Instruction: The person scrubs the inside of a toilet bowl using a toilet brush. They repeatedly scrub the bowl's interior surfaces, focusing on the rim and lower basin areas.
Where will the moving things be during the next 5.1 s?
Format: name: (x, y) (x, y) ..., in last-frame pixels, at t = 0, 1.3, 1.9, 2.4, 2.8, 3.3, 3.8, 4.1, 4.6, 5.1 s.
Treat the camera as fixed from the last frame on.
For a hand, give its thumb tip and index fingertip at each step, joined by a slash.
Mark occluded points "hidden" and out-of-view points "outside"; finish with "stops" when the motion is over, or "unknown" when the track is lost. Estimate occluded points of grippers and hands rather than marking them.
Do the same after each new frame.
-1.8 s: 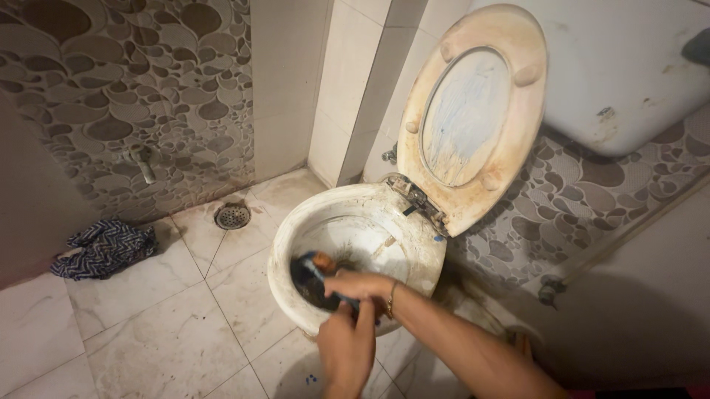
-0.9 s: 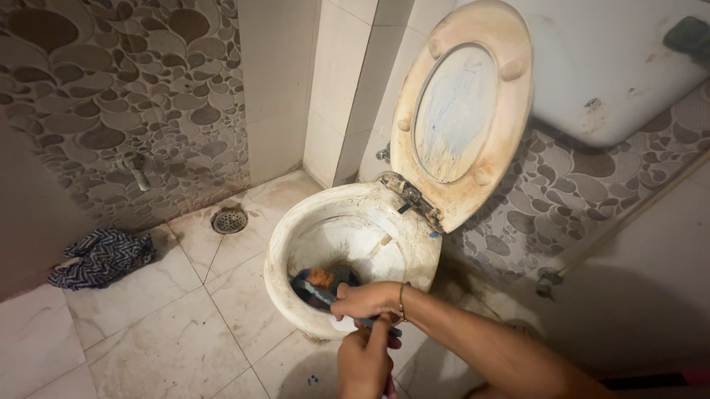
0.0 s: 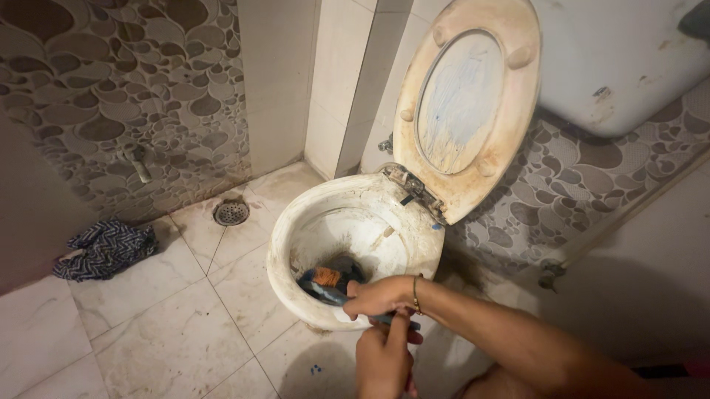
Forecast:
blue toilet brush with orange bristles: (352, 303) (340, 303) (335, 293) (334, 291) (331, 291) (324, 279) (328, 262) (339, 258) (345, 254) (346, 253)
left hand: (401, 317)/(414, 342) (378, 316)/(390, 345) (366, 313)/(380, 344) (363, 311)/(376, 342) (359, 309)/(367, 338) (343, 303)/(350, 328) (340, 284)/(343, 309) (352, 274)/(345, 295) (350, 259)/(344, 281) (351, 252)/(343, 275)
right hand: (353, 317)/(357, 308) (332, 313)/(338, 307) (325, 303)/(334, 308) (325, 299)/(330, 297) (318, 297)/(327, 309) (319, 287)/(327, 293) (317, 261)/(324, 273) (329, 256)/(333, 269) (336, 243)/(336, 256) (339, 242)/(340, 256)

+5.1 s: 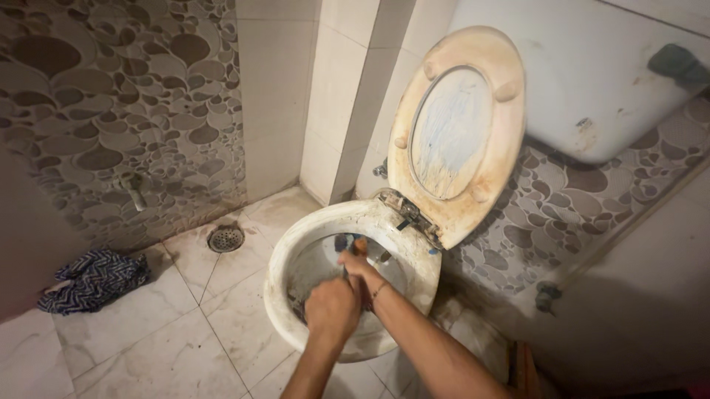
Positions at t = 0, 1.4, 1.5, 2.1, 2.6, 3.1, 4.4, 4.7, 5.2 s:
blue toilet brush with orange bristles: (347, 272) (335, 270) (323, 275) (336, 254) (356, 243) (388, 233) (398, 228) stops
left hand: (354, 272)/(345, 296) (339, 285)/(329, 307) (330, 303)/(323, 322) (347, 295)/(364, 306) (375, 275)/(396, 287) (395, 258)/(414, 274) (397, 257)/(415, 277) (393, 263)/(412, 285) (388, 259)/(407, 281)
right hand: (340, 259)/(340, 274) (324, 262)/(323, 274) (317, 275)/(321, 287) (328, 256)/(344, 237) (346, 254)/(358, 222) (375, 236)/(392, 214) (384, 234)/(405, 218) stops

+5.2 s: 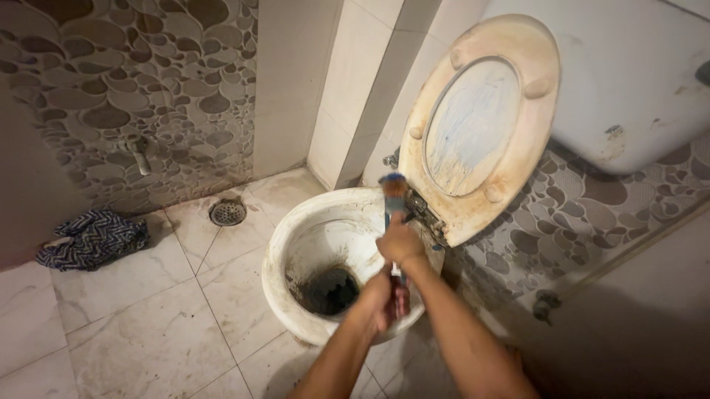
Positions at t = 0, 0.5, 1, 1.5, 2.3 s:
blue toilet brush with orange bristles: (395, 231) (389, 226) (361, 236) (382, 230) (333, 257)
left hand: (386, 259)/(403, 283) (387, 253)/(407, 275) (361, 264)/(385, 287) (383, 257)/(401, 279) (348, 303)/(378, 320)
right hand: (383, 238)/(403, 219) (376, 235)/(397, 216) (345, 244)/(366, 215) (365, 237)/(390, 210) (328, 276)/(340, 241)

